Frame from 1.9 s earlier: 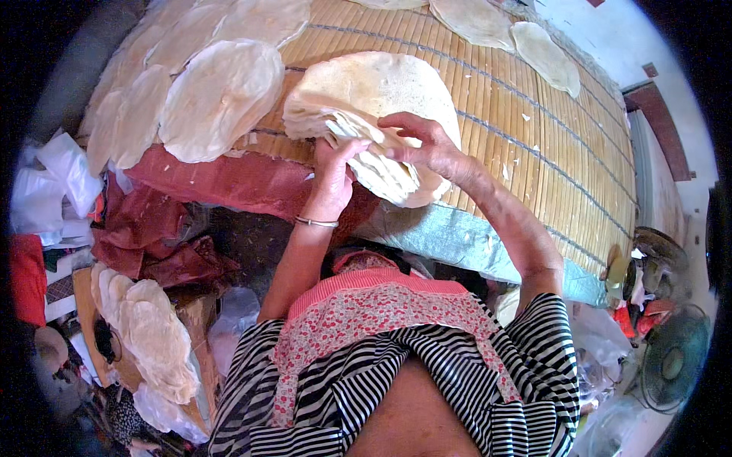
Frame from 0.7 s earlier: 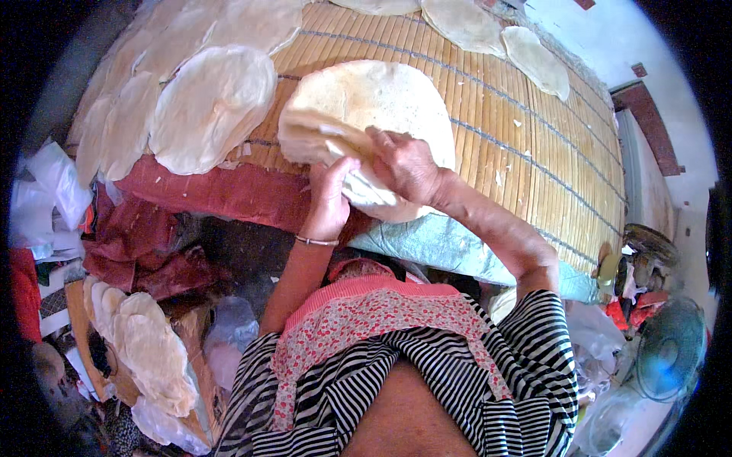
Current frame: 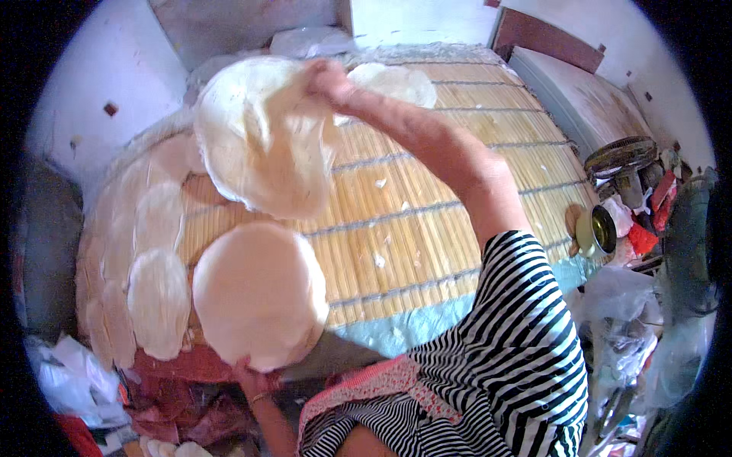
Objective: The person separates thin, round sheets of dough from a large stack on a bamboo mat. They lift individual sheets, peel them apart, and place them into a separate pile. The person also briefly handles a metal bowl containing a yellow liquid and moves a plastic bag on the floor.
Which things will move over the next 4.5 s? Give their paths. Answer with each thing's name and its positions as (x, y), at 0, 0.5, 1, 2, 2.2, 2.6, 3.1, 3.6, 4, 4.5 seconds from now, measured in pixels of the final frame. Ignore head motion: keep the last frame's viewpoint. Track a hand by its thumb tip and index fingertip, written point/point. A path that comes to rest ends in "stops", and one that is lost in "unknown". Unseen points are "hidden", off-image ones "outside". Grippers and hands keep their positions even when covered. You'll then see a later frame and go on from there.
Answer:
large stack of round dough sheets: (260, 295) (247, 306) (254, 287) (237, 292) (239, 290) (241, 289) (238, 291) (237, 294) (238, 292) (262, 294)
thin bunch of round dough sheets: (265, 137) (434, 92) stops
thin bunch of round dough sheets: hidden hidden hidden hidden hidden hidden hidden hidden (240, 270) (260, 253)
left hand: (244, 359)/(245, 346) (234, 370)/(248, 357) (223, 349)/(231, 329) (229, 309)/(222, 294) (231, 310)/(225, 294) (233, 309)/(227, 294) (233, 313)/(229, 298) (237, 318)/(229, 301) (231, 319)/(233, 306) (246, 336)/(242, 323)
right hand: (306, 90)/(305, 87) (464, 113)/(464, 114) (263, 322)/(244, 299) (256, 312)/(244, 289) (247, 308)/(242, 288) (250, 300)/(242, 290) (243, 310)/(240, 296) (234, 311)/(241, 300) (236, 311)/(243, 306) (261, 228)/(259, 222)

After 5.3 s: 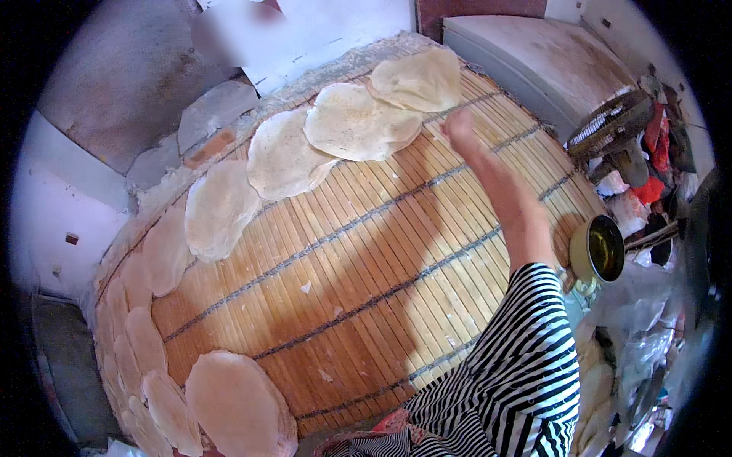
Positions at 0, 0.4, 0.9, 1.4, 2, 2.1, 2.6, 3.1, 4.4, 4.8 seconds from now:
large stack of round dough sheets: (240, 409) (240, 404) (241, 408) (248, 394) (251, 395) (251, 397) (251, 397) (256, 394) (269, 381) (270, 376)
thin bunch of round dough sheets: hidden hidden hidden hidden hidden hidden hidden (242, 389) (202, 298) (192, 221)
left hand: (236, 434)/(240, 425) (240, 456)/(246, 444) (261, 432)/(250, 422) (252, 417)/(244, 404) (251, 416)/(244, 404) (251, 416)/(244, 405) (252, 417)/(246, 406) (268, 420)/(259, 412) (284, 418)/(277, 409) (291, 417)/(282, 407)
right hand: (439, 120)/(441, 124) (298, 278)/(296, 282) (267, 441)/(245, 426) (260, 412)/(247, 397) (262, 412)/(249, 396) (264, 418)/(248, 398) (265, 410)/(251, 401) (267, 405)/(268, 401) (163, 257)/(168, 245) (150, 185)/(148, 181)

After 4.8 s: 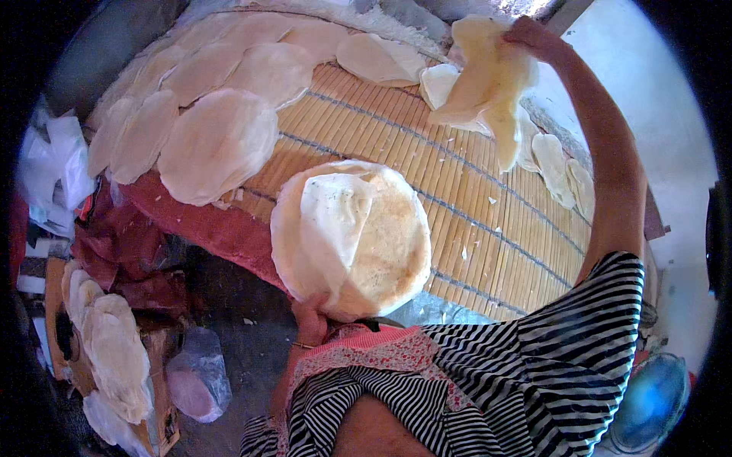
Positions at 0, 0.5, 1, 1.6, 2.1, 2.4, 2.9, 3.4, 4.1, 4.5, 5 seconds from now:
thin bunch of round dough sheets: (580, 189) (580, 189) (580, 189) (580, 189) (580, 189) (580, 189) (580, 189) (580, 189) (580, 189) (580, 189) (564, 184)
thin bunch of round dough sheets: (486, 86) (389, 85) (426, 104) (485, 134) (480, 194) (488, 210) (510, 196) (403, 44) (352, 112) stops
left hand: (323, 297)/(312, 279) (256, 220)/(242, 205) (442, 163)/(418, 121) (479, 180)/(484, 164) (538, 194)/(546, 190) (565, 200)/(570, 199) (528, 184)/(532, 183) (393, 25)/(397, 7) (453, 221)/(456, 216) (469, 243)/(467, 239) (459, 246)/(458, 245)
right hand: (514, 44)/(510, 38) (439, 40)/(435, 37) (474, 64)/(465, 46) (554, 126)/(544, 125) (556, 203)/(551, 210) (569, 258)/(552, 215) (527, 228)/(527, 211) (472, 60)/(475, 52) (524, 204)/(523, 203) (559, 214)/(561, 211) (558, 199)/(561, 195)

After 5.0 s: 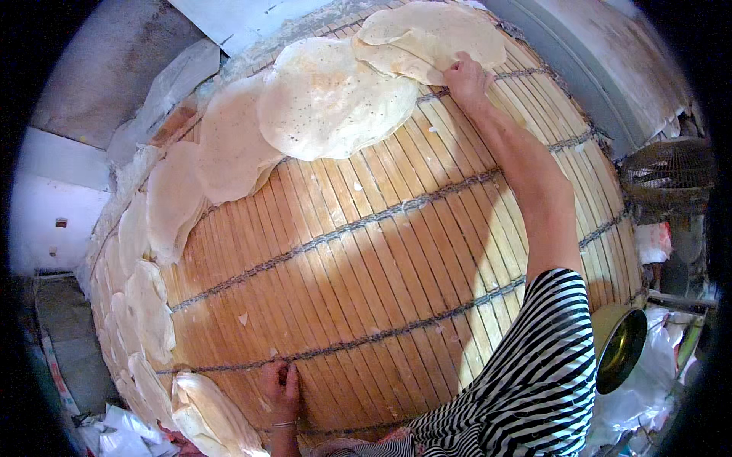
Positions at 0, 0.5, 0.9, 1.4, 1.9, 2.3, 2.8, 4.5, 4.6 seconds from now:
large stack of round dough sheets: (215, 419) (215, 419) (215, 419) (215, 419) (228, 416) (233, 408) (233, 408) (223, 417) (225, 419)
single thin dough sheet: (200, 420) (200, 420) (200, 420) (206, 425) (204, 402) (195, 426) (153, 415) hidden hidden
left hand: (293, 369)/(288, 370) (299, 354)/(291, 347) (265, 432)/(259, 428) (231, 454)/(236, 451) (234, 452)/(236, 448) outside (181, 435)/(179, 434) outside/(234, 454) outside/(234, 454)
right hand: (451, 73)/(454, 59) (407, 146)/(398, 131) (274, 370)/(258, 379) (191, 412)/(174, 412) (165, 388)/(166, 385) (154, 409)/(153, 407) (104, 388)/(105, 386) outside/(229, 451) outside/(227, 450)

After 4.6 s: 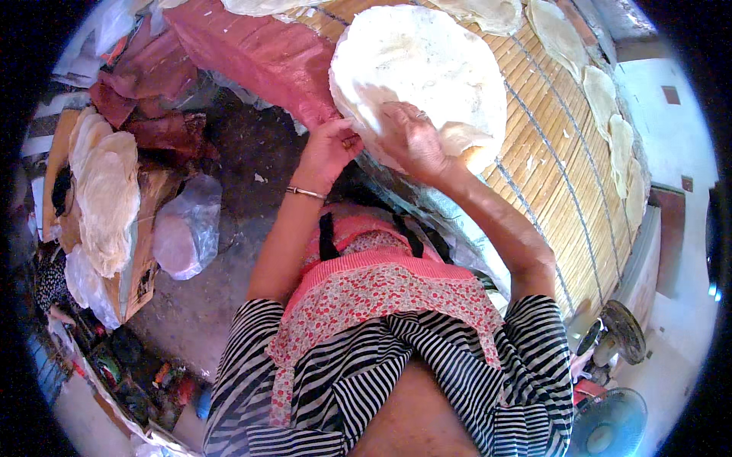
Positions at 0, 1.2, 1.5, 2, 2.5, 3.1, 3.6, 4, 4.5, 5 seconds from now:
large stack of round dough sheets: (417, 91) (423, 91) (423, 91) (424, 91) (411, 105) (387, 111) (394, 112) (415, 99) (417, 92) (417, 103)
thin bunch of speckled dough sheets: hidden (430, 66) (434, 68) (437, 71) (423, 82) (546, 14) (538, 62) stops
left hand: (347, 120)/(354, 118) (388, 93)/(383, 84) (385, 92)/(381, 88) (379, 99)/(370, 88) (370, 135)/(357, 114) (342, 155)/(331, 137) (338, 151)/(338, 137) (348, 128)/(358, 111) (383, 122)/(372, 102) (389, 108)/(372, 85)
right hand: (384, 139)/(388, 109) (412, 98)/(406, 92) (410, 97)/(411, 89) (387, 114)/(394, 104) (387, 125)/(389, 120) (594, 24)/(587, 13) (573, 110)/(579, 111) (439, 124)/(433, 93) (410, 142)/(401, 95) (427, 119)/(416, 88)

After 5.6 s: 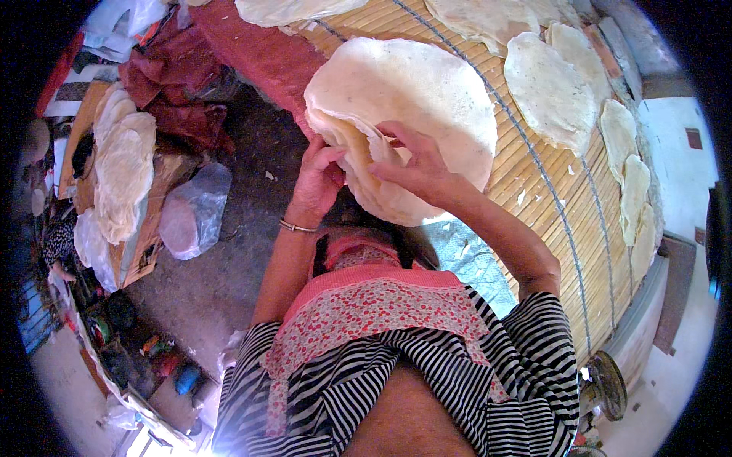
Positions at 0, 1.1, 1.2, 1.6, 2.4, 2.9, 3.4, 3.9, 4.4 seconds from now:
large stack of round dough sheets: (400, 129) (399, 130) (397, 130) (401, 130) (372, 128) (364, 117) (342, 115) (332, 118) (352, 131)
thin bunch of round dough sheets: (409, 109) (409, 105) (409, 106) (406, 111) (459, 54) (577, 181) (572, 174) stops
left hand: (342, 147)/(345, 125) (355, 160)/(350, 130) (352, 159)/(348, 129) (347, 145)/(341, 131) (305, 153)/(308, 140) (273, 157)/(275, 150) (264, 160)/(269, 150) (257, 166)/(264, 150) (260, 174)/(266, 160)
right hand: (373, 170)/(377, 129) (380, 161)/(381, 125) (377, 161)/(380, 124) (354, 165)/(368, 144) (540, 60)/(536, 65) (597, 216)/(594, 211) (593, 229)/(605, 224) (609, 205)/(607, 205) (596, 213)/(593, 213)

